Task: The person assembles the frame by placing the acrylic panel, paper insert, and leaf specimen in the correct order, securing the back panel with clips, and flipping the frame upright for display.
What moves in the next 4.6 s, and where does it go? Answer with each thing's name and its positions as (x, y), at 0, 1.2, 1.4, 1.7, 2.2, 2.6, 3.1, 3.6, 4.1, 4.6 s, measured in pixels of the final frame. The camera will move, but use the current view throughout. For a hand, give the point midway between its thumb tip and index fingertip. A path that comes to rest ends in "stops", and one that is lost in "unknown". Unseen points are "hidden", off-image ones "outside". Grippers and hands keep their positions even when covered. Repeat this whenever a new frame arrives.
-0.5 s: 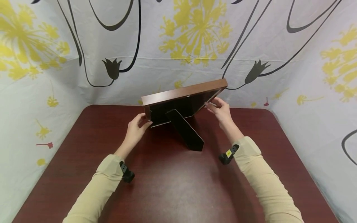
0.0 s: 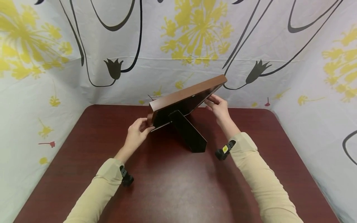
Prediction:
wooden picture frame with green leaves: (184, 105) (185, 100) (188, 101) (189, 101) (192, 105) (188, 113) (186, 117) (189, 118) (184, 115) hidden
left hand: (155, 124) (177, 136) (182, 137) (189, 137) (183, 129) (160, 115) (157, 117) (159, 119) (155, 122) unknown
right hand: (210, 97) (193, 125) (190, 125) (193, 123) (208, 120) (213, 116) (220, 112) (223, 112) (218, 108) unknown

